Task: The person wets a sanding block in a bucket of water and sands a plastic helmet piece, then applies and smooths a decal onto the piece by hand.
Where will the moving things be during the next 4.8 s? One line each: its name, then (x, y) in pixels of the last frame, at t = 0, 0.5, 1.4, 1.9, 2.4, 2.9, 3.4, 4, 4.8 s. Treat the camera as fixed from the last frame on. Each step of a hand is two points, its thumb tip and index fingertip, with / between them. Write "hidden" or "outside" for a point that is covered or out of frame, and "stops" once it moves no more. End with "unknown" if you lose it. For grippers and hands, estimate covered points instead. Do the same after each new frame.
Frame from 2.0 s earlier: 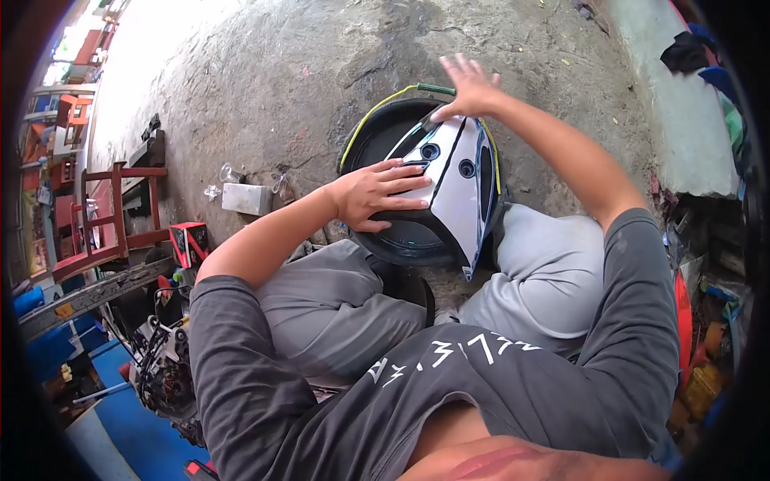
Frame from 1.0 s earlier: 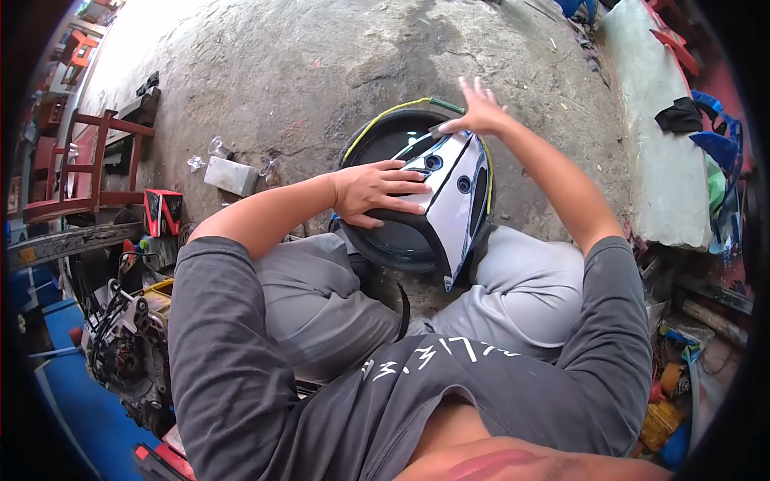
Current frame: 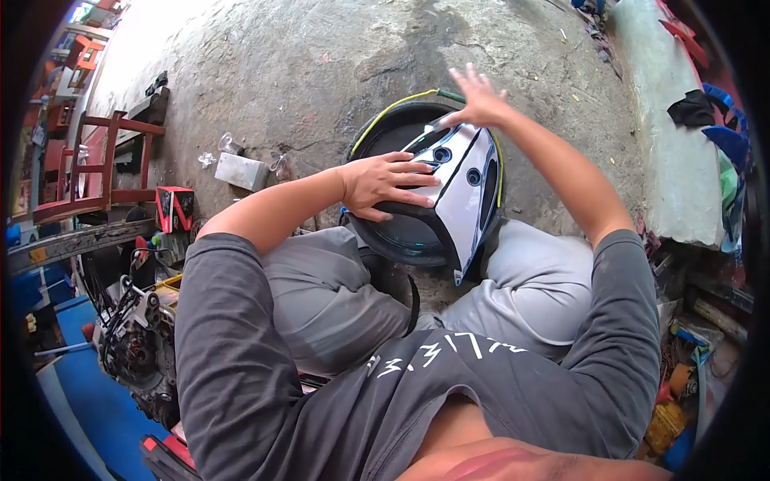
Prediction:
small dark sanding block: (438, 126) (443, 123) (452, 118) (450, 120) (449, 122) (448, 124) (453, 121) (450, 123) (446, 124)

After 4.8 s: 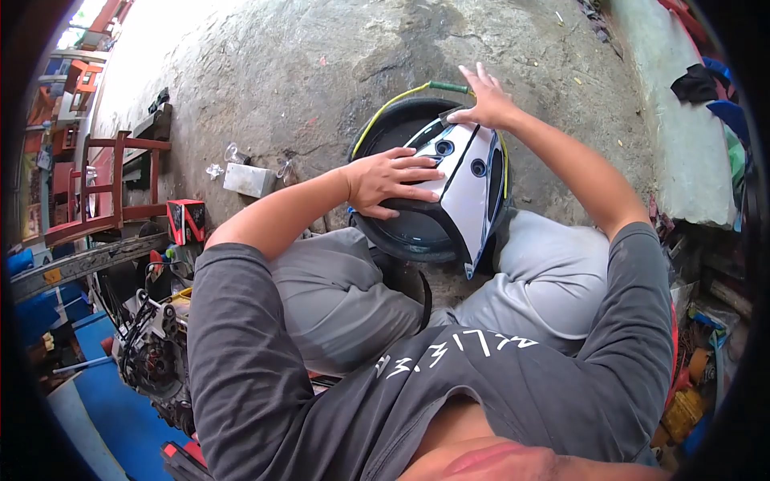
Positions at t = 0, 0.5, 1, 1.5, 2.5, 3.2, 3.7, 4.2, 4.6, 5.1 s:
right hand: (449, 120)/(461, 65) (446, 127)/(441, 66) (457, 111)/(446, 55) (438, 134)/(418, 75) unknown

